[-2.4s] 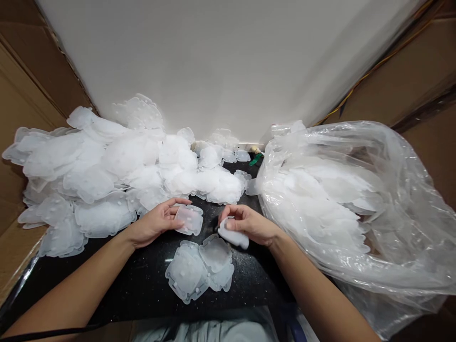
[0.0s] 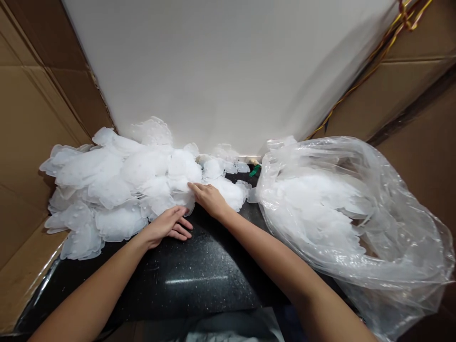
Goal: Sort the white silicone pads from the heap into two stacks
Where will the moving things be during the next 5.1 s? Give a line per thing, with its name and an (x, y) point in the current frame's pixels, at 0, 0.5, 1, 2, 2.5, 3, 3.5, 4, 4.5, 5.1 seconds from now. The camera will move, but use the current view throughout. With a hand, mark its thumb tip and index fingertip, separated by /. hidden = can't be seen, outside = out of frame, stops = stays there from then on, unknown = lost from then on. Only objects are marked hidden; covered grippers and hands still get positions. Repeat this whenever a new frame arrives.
bunch of white silicone pads: (185, 198) (193, 214) (191, 216) (192, 204) stops
translucent white silicone pad: hidden hidden hidden (194, 234) (197, 240) (197, 241) (198, 243) (199, 246) (191, 286) (191, 286)
translucent white silicone pad: hidden hidden (216, 220) (220, 232) (223, 235) (227, 241) (227, 241) (226, 242) (236, 276) (236, 276)
translucent white silicone pad: hidden hidden hidden (210, 213) (210, 213) (210, 213) (210, 213) (210, 213) (210, 213) (213, 222)
left hand: (188, 206)/(190, 212) (189, 218)/(187, 201) (196, 221)/(200, 212) (198, 219)/(198, 220) (199, 219)/(201, 223) (200, 218)/(202, 224) (200, 215)/(204, 225) (199, 217)/(205, 226) (205, 235)/(209, 233) (185, 232)/(197, 225)
right hand: (197, 195)/(186, 186) (215, 226)/(209, 213) (222, 225)/(220, 220) (229, 244)/(221, 223) (227, 232)/(224, 222) (227, 219)/(227, 228) (226, 227)/(229, 227) (234, 238)/(234, 237) (217, 230)/(215, 226) (226, 227)/(219, 228)

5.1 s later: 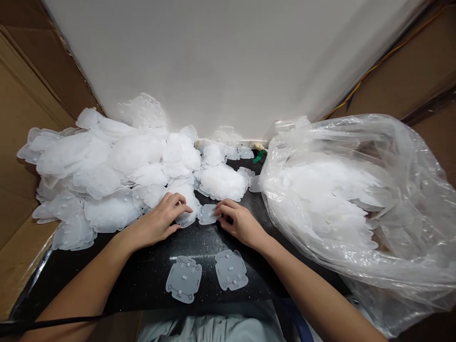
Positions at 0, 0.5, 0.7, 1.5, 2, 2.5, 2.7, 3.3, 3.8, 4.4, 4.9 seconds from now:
translucent white silicone pad: (185, 215) (191, 222) (194, 225) (195, 224) (189, 262) stops
translucent white silicone pad: (208, 214) (220, 217) (221, 218) (222, 218) (221, 268) stops
translucent white silicone pad: hidden hidden hidden hidden hidden hidden hidden (221, 205) (224, 212) (224, 213) (227, 215)
left hand: (179, 223)/(192, 216) (183, 215)/(193, 221) (192, 216)/(197, 223) (191, 222)/(198, 210) (192, 222)/(199, 221) (189, 217)/(194, 215) (180, 207)/(187, 196) (187, 201)/(181, 204) (192, 210)/(193, 201) (188, 204)/(188, 210) (181, 192)/(192, 203)
right hand: (222, 218)/(215, 219) (228, 215)/(227, 201) (230, 209)/(227, 201) (228, 213)/(229, 209) (227, 219)/(224, 220) (210, 222)/(209, 219) (197, 214)/(197, 200) (226, 198)/(231, 202) (229, 199)/(226, 197) (232, 187)/(223, 197) (226, 203)/(224, 202)

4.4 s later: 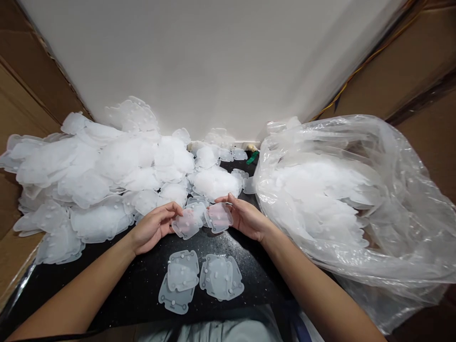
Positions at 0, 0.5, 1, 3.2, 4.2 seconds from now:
translucent white silicone pad: (219, 218) (222, 219) (222, 222) (223, 269) (223, 269)
translucent white silicone pad: hidden hidden hidden (180, 202) (187, 224)
left hand: (181, 210)/(181, 216) (174, 199)/(185, 208) (179, 205)/(187, 209) (182, 208)/(176, 210) (178, 203)/(187, 212)
right hand: (226, 192)/(217, 202) (220, 208)/(218, 207) (222, 203)/(218, 208) unknown

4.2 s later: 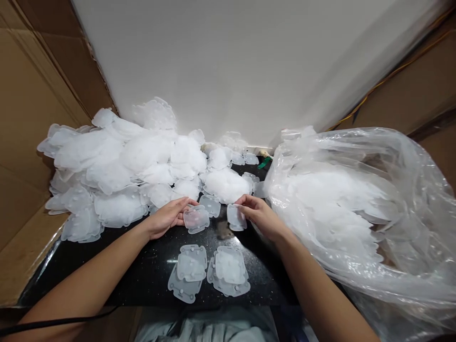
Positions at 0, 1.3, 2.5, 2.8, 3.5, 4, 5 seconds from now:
translucent white silicone pad: (196, 219) (194, 219) (191, 260) stops
translucent white silicone pad: (237, 217) (220, 214) (229, 262) (229, 262) (229, 262) (229, 262) hidden
translucent white silicone pad: hidden hidden (183, 201) (198, 215) stops
translucent white silicone pad: (209, 205) (209, 205) (208, 207) (225, 214) (225, 215) (224, 218) (227, 253)
left hand: (192, 195)/(198, 206) (195, 203)/(200, 206) (187, 211)/(188, 201) (193, 216)/(195, 221) (191, 205)/(194, 193) (190, 194)/(194, 195) (195, 208)/(198, 205)
right hand: (233, 207)/(236, 208) (229, 205)/(226, 206) (219, 213)/(220, 217) (224, 209)/(228, 206) (230, 201)/(230, 202) (230, 205)/(229, 204) (226, 230)/(222, 229)

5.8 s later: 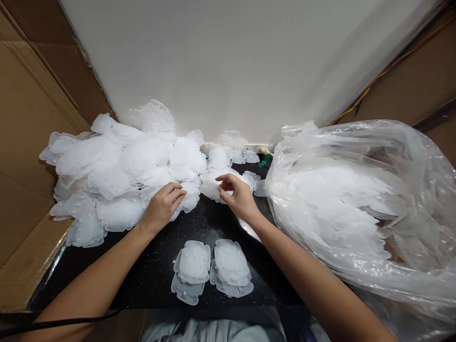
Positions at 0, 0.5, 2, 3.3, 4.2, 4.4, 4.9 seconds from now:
translucent white silicone pad: (178, 201) (196, 217) (198, 221) (196, 256) stops
translucent white silicone pad: (215, 188) (222, 217) (225, 221) (228, 254) stops
translucent white silicone pad: hidden hidden hidden (181, 197) (191, 211) stops
translucent white silicone pad: hidden hidden hidden (216, 185) (218, 215) stops
left hand: (185, 195)/(188, 196) (196, 215)/(203, 205) (195, 205)/(196, 195) (184, 198)/(188, 195) (188, 194)/(195, 197) (185, 191)/(196, 196) (184, 190)/(197, 196)
right hand: (221, 190)/(216, 184) (229, 204)/(227, 204) (228, 211)/(229, 205) (215, 184)/(216, 180) (225, 205)/(221, 206) (230, 195)/(221, 204) (232, 192)/(222, 204)

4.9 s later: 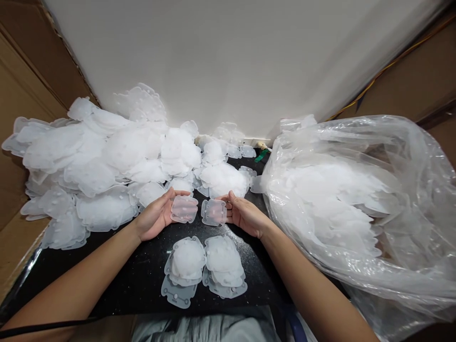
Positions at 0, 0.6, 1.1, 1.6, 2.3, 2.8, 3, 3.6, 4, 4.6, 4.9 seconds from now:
translucent white silicone pad: (184, 209) (186, 209) (187, 259) (186, 253) (186, 253) (186, 253) (186, 253) (186, 253) (186, 253) (186, 253) hidden
translucent white silicone pad: (214, 212) (215, 214) (219, 255) (220, 252) (220, 252) (220, 252) (220, 252) (220, 252) (220, 252) (220, 252) hidden
translucent white silicone pad: hidden hidden hidden (178, 193) (185, 213) (186, 211) (185, 212) (186, 212) (185, 212) (185, 214) (187, 258)
translucent white silicone pad: hidden hidden hidden (220, 191) (214, 208) (216, 212) (216, 212) (216, 212) (217, 213) (215, 214) (220, 256)
left hand: (176, 187)/(190, 194) (172, 185)/(190, 195) (168, 239)/(201, 250) (184, 206)/(185, 191) (189, 205)/(186, 206) (183, 192)/(191, 199) (180, 192)/(191, 199) (178, 191)/(190, 199) (179, 191)/(190, 200) (177, 192)/(192, 202) (169, 270)/(186, 277)
right hand: (227, 189)/(217, 202) (219, 209)/(219, 207) (233, 250)/(226, 247) (220, 200)/(216, 193) (218, 206)/(219, 211) (223, 206)/(217, 203) (225, 206)/(218, 202) (225, 206)/(218, 203) (220, 204)/(217, 205) (221, 208)/(219, 210) (241, 248)/(228, 249)

